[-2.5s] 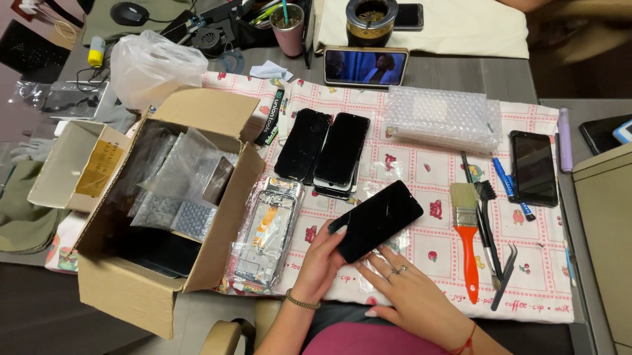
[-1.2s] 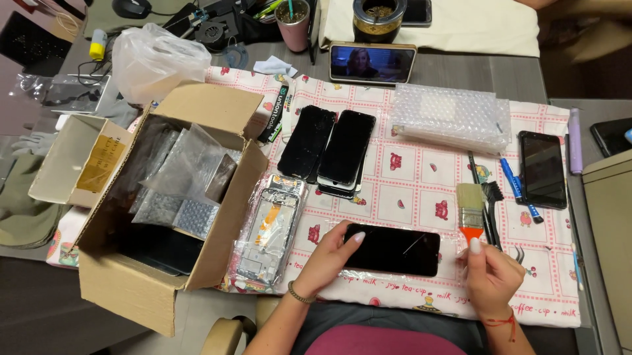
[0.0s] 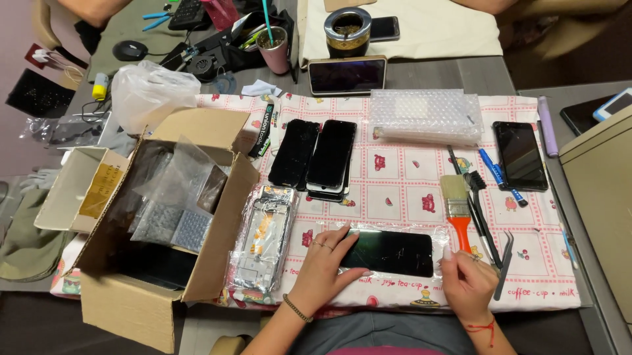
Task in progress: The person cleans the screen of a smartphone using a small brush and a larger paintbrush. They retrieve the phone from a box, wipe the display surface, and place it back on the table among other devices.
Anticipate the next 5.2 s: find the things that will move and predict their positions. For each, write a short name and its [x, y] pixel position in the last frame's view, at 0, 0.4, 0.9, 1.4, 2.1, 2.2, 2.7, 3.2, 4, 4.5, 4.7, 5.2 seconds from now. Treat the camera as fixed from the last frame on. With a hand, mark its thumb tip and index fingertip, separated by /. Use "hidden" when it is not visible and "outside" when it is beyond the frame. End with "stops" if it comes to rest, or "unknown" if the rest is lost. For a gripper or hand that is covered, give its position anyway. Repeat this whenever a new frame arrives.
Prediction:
thin black long-handled brush: [464, 192] [464, 192] [464, 192] [464, 192] [464, 192] [464, 192] [464, 192] [464, 192] [485, 194] [541, 181] [538, 227] [524, 227]
right hand: [450, 252]/[454, 277] [448, 250]/[451, 275] [451, 249]/[452, 273] [449, 247]/[449, 269] [463, 249]/[450, 264] [478, 248]/[459, 262] [511, 241]/[546, 220] [484, 246]/[489, 225] [515, 236]/[522, 223] [533, 227]/[546, 221] [490, 230]/[505, 223] [464, 226]/[475, 227]

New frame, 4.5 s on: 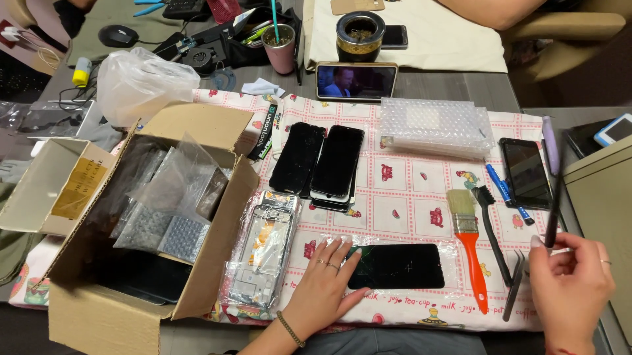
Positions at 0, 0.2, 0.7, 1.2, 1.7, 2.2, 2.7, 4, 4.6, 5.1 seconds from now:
thin black long-handled brush: [555, 202] [557, 251] [539, 249] [530, 240] [451, 256] [432, 280] [422, 283] [437, 287] [449, 295] [430, 295]
left hand: [370, 290]/[360, 253] [371, 290]/[360, 254] [369, 289]/[359, 254] [367, 289]/[356, 245] [366, 290]/[351, 240] [365, 290]/[351, 243] stops
right hand: [540, 247]/[553, 241] [501, 249]/[516, 242] [472, 244]/[483, 244] [478, 236]/[485, 237] [382, 252]/[381, 254] [364, 269]/[369, 274] [366, 259]/[369, 264] [372, 281]/[374, 286] [382, 281]/[382, 285] [394, 273]/[393, 277]

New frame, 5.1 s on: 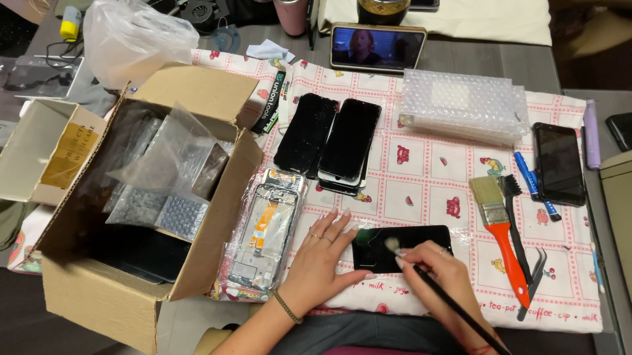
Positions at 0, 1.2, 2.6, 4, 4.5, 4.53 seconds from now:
thin black long-handled brush: [449, 303] [493, 250] [473, 271] [497, 284] [508, 277] [509, 276]
left hand: [370, 275]/[358, 233] [373, 266]/[359, 223] [371, 275]/[359, 223] [376, 276]/[365, 223] stops
right hand: [403, 264]/[401, 268] [495, 233]/[476, 236] [459, 233]/[457, 233] [462, 232]/[464, 219] [473, 232]/[470, 225] [472, 232]/[470, 225]

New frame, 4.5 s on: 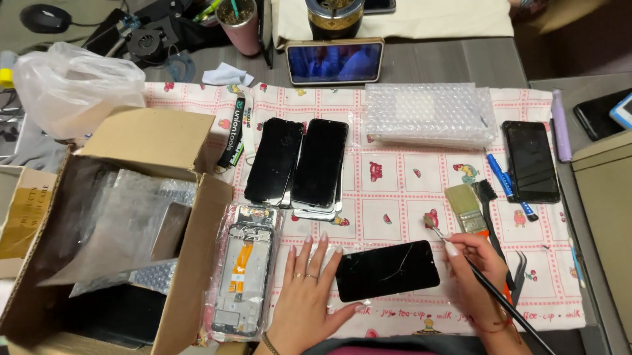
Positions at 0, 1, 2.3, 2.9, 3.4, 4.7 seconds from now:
thin black long-handled brush: [490, 287] [471, 313] [460, 310] [481, 308] [455, 335] [432, 336]
left hand: [360, 303]/[340, 247] [362, 307]/[340, 258] [368, 330]/[358, 271] stops
right hand: [450, 244]/[448, 236] [414, 271]/[409, 267] [403, 265]/[401, 269] [404, 262]/[402, 267] [401, 285]/[401, 293] [405, 307]/[409, 316]

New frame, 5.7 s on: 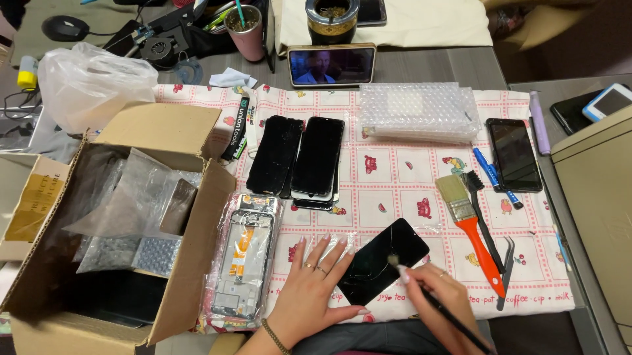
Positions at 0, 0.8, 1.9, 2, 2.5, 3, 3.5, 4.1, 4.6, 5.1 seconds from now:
thin black long-handled brush: [447, 315] [449, 320] [400, 331] [410, 328] [415, 306] [429, 319] [462, 299] [437, 305] [470, 293] [492, 295]
right hand: [404, 283]/[400, 284] [402, 292]/[396, 296] [378, 296]/[378, 299] [375, 299]/[376, 304] [389, 268]/[386, 268] [369, 282]/[370, 289] [378, 260]/[373, 262] [380, 255]/[376, 257] [400, 246]/[393, 245] [412, 255]/[406, 255]

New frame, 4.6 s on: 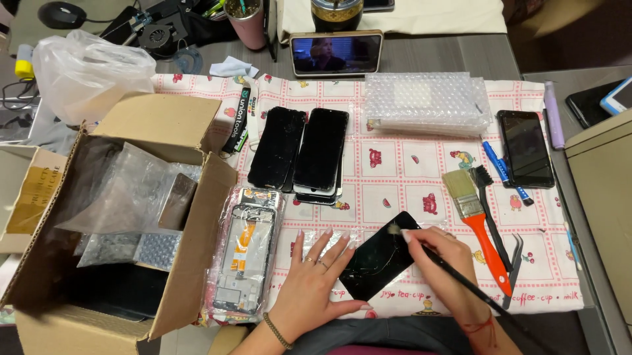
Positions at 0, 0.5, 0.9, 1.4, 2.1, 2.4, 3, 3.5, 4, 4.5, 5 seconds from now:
thin black long-handled brush: [476, 291] [498, 293] [487, 302] [490, 300] [484, 298] [473, 314] [472, 322] [420, 330] [432, 321] [515, 293] [465, 221]
right hand: [404, 242]/[397, 240] [416, 251]/[410, 250] [404, 272]/[397, 273] [396, 275]/[391, 278] [412, 261]/[405, 261] [388, 283]/[380, 286] [390, 290]/[383, 293] [375, 287]/[372, 288] [373, 276]/[368, 275] [440, 244]/[432, 245] [469, 246]/[486, 257]

